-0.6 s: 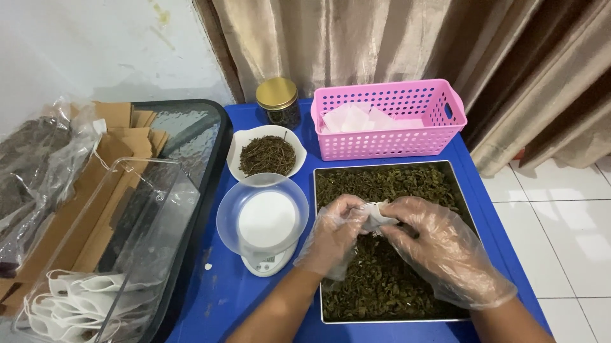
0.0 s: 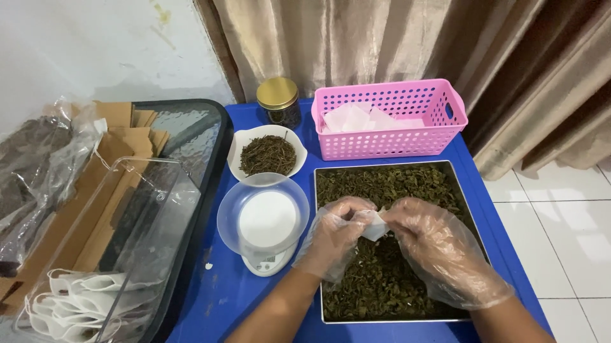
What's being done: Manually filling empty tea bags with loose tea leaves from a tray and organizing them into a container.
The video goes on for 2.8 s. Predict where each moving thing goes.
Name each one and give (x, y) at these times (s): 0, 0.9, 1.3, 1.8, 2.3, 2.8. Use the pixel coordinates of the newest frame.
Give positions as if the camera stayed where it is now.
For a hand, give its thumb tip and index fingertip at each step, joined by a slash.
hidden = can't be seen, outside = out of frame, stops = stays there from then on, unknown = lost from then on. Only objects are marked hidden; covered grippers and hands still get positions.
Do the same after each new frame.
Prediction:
small white tea bag: (372, 224) (375, 218) (374, 215) (351, 205) (348, 204) (356, 210)
left hand: (367, 215)/(372, 215) (379, 230)/(383, 212) (383, 239)/(374, 188) (362, 212)/(358, 191) (361, 210)/(355, 195) (364, 224)/(364, 197)
right hand: (395, 230)/(378, 221) (394, 222)/(384, 219) (386, 223)/(379, 208) (392, 219)/(388, 213) (371, 241)/(375, 258) (398, 212)/(389, 203)

